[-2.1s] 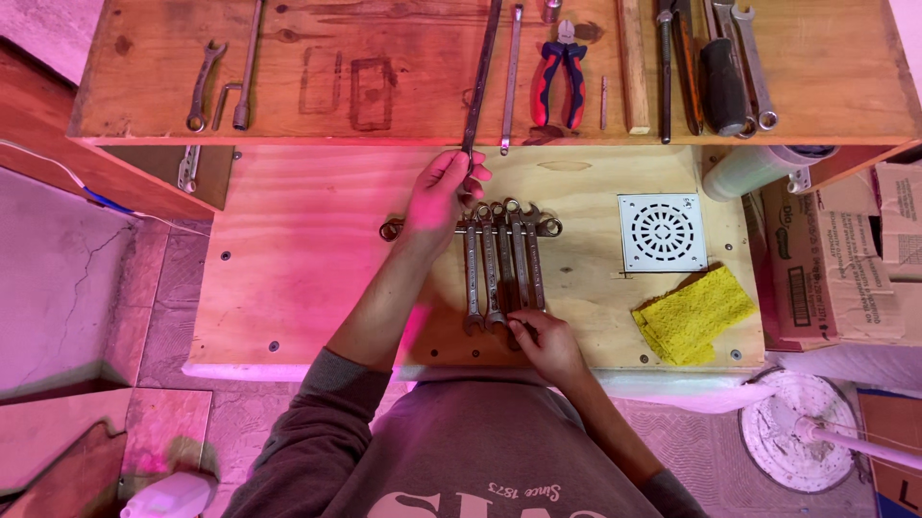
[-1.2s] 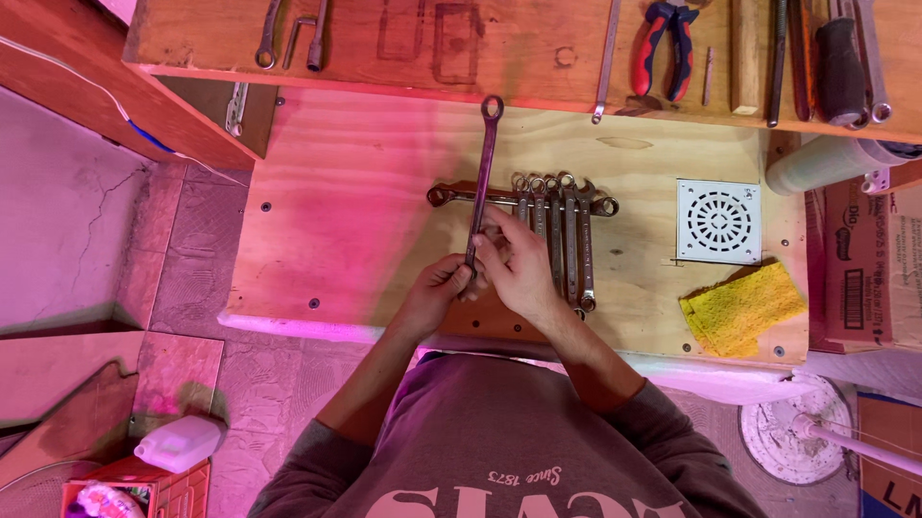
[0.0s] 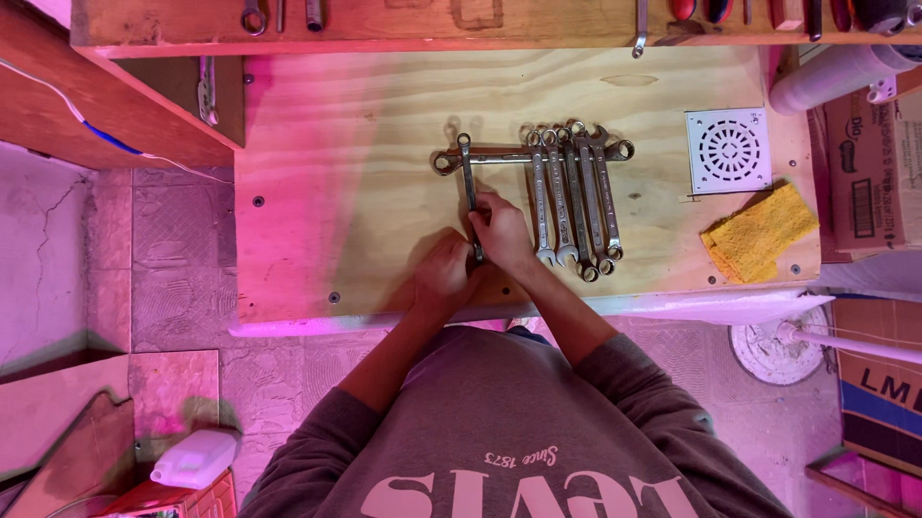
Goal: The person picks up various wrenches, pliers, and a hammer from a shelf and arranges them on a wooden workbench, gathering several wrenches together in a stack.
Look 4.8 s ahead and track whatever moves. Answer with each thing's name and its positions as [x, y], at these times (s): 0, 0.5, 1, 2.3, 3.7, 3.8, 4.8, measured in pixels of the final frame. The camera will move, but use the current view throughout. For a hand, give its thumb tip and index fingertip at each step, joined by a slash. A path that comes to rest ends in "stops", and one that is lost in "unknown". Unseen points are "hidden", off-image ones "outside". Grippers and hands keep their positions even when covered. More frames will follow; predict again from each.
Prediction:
dark box-end wrench: [470, 199] [474, 192] [534, 178] [542, 204] stops
slim silver box-end wrench: [640, 24] [640, 24] [640, 24] [640, 24] [585, 75] [586, 90] [475, 191]
left hand: [482, 253]/[468, 250] [479, 267]/[470, 256] [477, 259]/[473, 253] [560, 140]/[559, 146] [572, 179]/[576, 175] [563, 193]/[567, 189] [488, 258]/[478, 252]
right hand: [469, 212]/[474, 195] [479, 223]/[475, 201] [525, 212]/[524, 201] [580, 266]/[570, 253] [597, 200]/[579, 186] [595, 189]/[576, 176] [475, 229]/[479, 204]

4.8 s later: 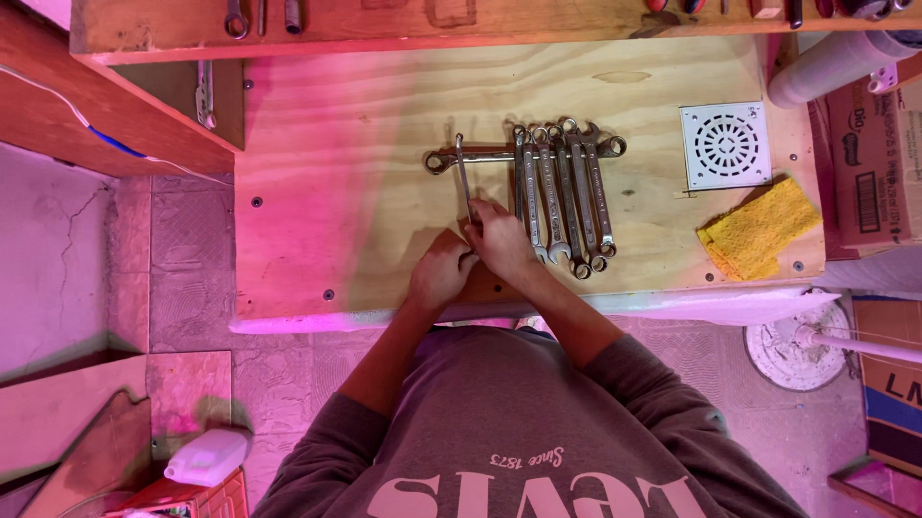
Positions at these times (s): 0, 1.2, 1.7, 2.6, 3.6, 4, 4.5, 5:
slim silver box-end wrench: [465, 190] [513, 185] [512, 196] stops
wooden-handled hammer: [766, 9] [766, 9] [766, 9] [766, 9] outside [683, 35] [454, 199] [450, 207]
left hand: [478, 255]/[470, 249] [460, 247]/[457, 244] [464, 244]/[457, 244] [457, 245]/[447, 245] [458, 253]/[452, 244] [504, 223]/[505, 200] [473, 218]/[461, 190] [458, 209]/[444, 198]
right hand: [465, 226]/[469, 202] [505, 253]/[509, 231] [582, 224]/[581, 211] [790, 26]/outside outside/[802, 12] [655, 181]/[646, 154] [508, 296]/[520, 268] [453, 302]/[475, 277]

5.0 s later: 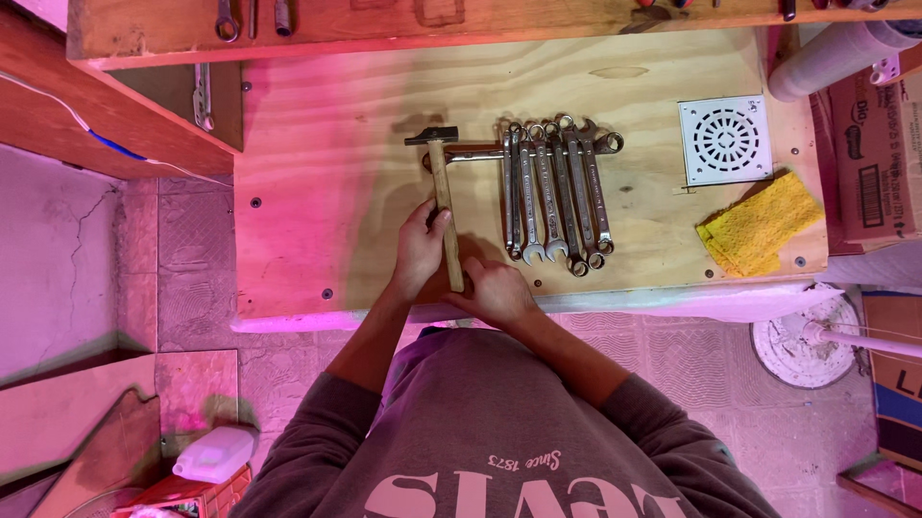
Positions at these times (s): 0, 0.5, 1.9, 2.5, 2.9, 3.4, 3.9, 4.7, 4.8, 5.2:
T-handle socket wrench: [282, 16] [282, 16] [282, 16] [282, 16] outside [516, 172] [483, 198] [493, 188] stops
left hand: [452, 208]/[439, 197] [452, 216]/[429, 195] [517, 118]/[523, 102] outside [305, 19]/[292, 25] [489, 228]/[493, 218] [501, 230]/[508, 222] [489, 227]/[492, 215] [490, 217]/[490, 190] [505, 215]/[499, 182]
right hand: [447, 301]/[470, 276] [428, 284]/[455, 265] [528, 255]/[530, 252] [588, 258]/[585, 264] [571, 254]/[567, 260] [526, 260]/[519, 261] [520, 266]/[513, 269] [482, 261]/[489, 236] [487, 263]/[491, 242] [498, 263]/[497, 245]

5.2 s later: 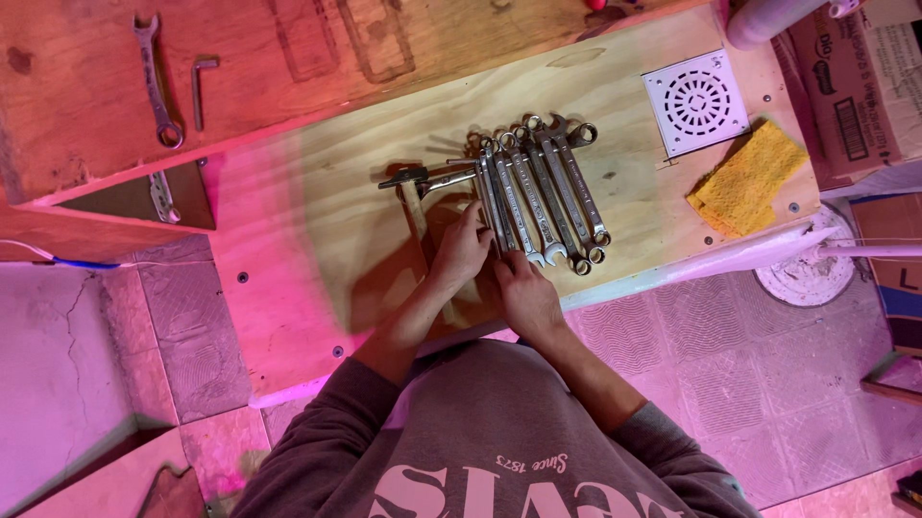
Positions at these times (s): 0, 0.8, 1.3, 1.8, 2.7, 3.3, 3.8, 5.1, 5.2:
steel combination wrench: outside outside outside outside outside [513, 234] [463, 220] [470, 201] [468, 199]
left hand: [494, 231]/[481, 199] [503, 265]/[485, 238] [495, 262]/[480, 238] [498, 262]/[485, 244] [552, 236]/[546, 227] [540, 233]/[523, 220] [469, 229]/[457, 216] [501, 242]/[499, 218] [501, 244]/[499, 220]
right hand: [499, 284]/[494, 266] [604, 173]/[603, 158] outside outside [832, 49]/[823, 56] [569, 269]/[574, 257] [503, 271]/[497, 267] [533, 279]/[532, 273] [562, 257]/[561, 253]

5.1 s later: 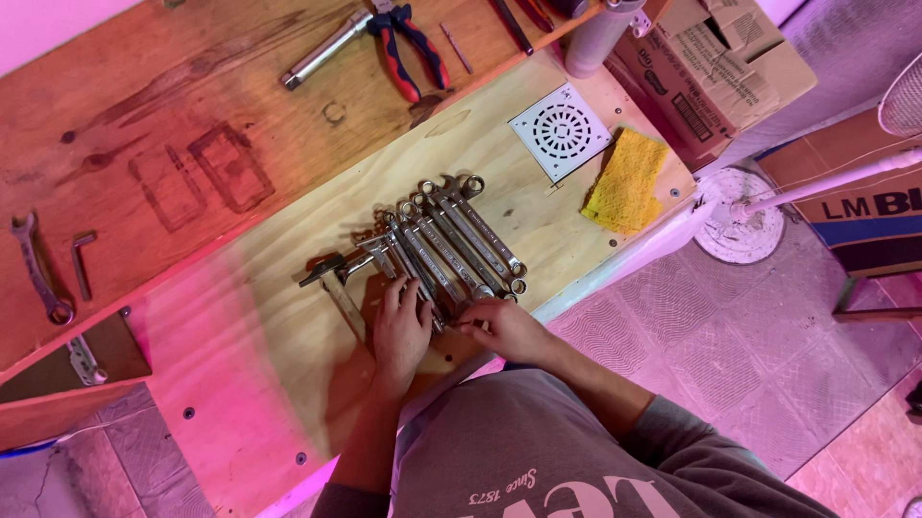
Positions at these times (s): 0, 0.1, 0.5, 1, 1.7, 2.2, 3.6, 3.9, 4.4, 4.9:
shiny combination wrench: outside outside outside outside [558, 43] [408, 290] [379, 288] stops
short combination wrench: [39, 268] [39, 268] [39, 268] [39, 268] [39, 268] [39, 268] [39, 268] [39, 268] [65, 283] [202, 317]
left hand: [427, 301]/[418, 280] [428, 303]/[418, 282] [430, 303]/[418, 282] [434, 300]/[419, 282] [435, 282]/[424, 273] [425, 295]/[412, 280] [320, 331]/[321, 317] [108, 347]/[69, 321] [75, 327]/[36, 304] [220, 367]/[224, 353]
right hand: [458, 330]/[458, 323] [477, 301]/[476, 298] [578, 134]/[572, 141] outside/[611, 23] [591, 121]/[583, 120] [463, 309]/[458, 308] [400, 365]/[394, 341] [404, 362]/[400, 340] [402, 372]/[391, 347] [391, 367]/[392, 347]

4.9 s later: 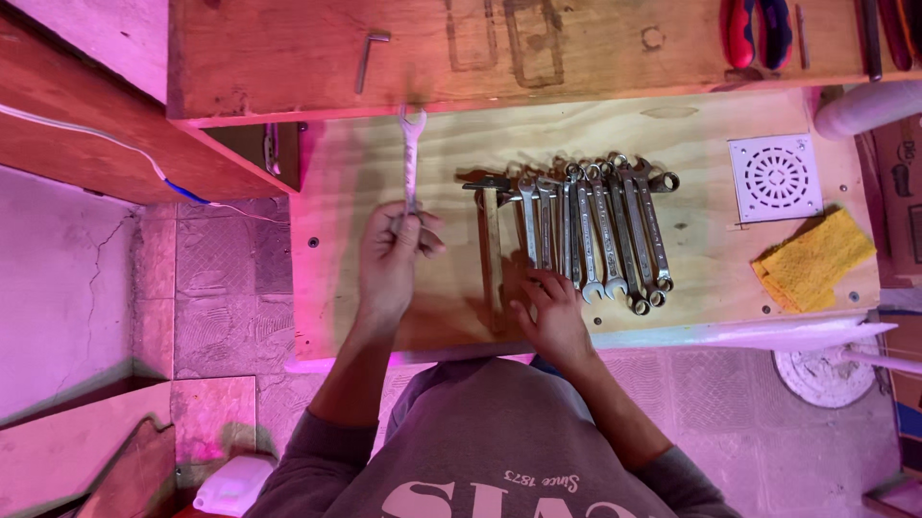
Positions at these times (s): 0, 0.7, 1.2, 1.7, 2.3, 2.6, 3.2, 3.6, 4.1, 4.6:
short combination wrench: [411, 165] [542, 275] [509, 279] [505, 216] stops
L-shaped hex key: [364, 60] [364, 60] [364, 60] [364, 60] [364, 60] [364, 60] [364, 60] [408, 68] [620, 296] [642, 295]
left hand: [410, 217]/[413, 207] [525, 305]/[526, 299] [512, 280]/[508, 271] [514, 214]/[502, 206] [483, 244]/[474, 242] [438, 267]/[433, 266] [379, 113]/[364, 117] [386, 99]/[380, 107] [605, 305]/[601, 294] [628, 291]/[623, 285]
right hand: [513, 303]/[520, 286] [534, 297]/[535, 294] [512, 304]/[514, 287] [497, 282]/[510, 246] [484, 295]/[490, 277] [489, 318]/[484, 306] [546, 321]/[541, 309] [612, 318]/[604, 305] [633, 288]/[620, 292] [665, 287]/[653, 298]

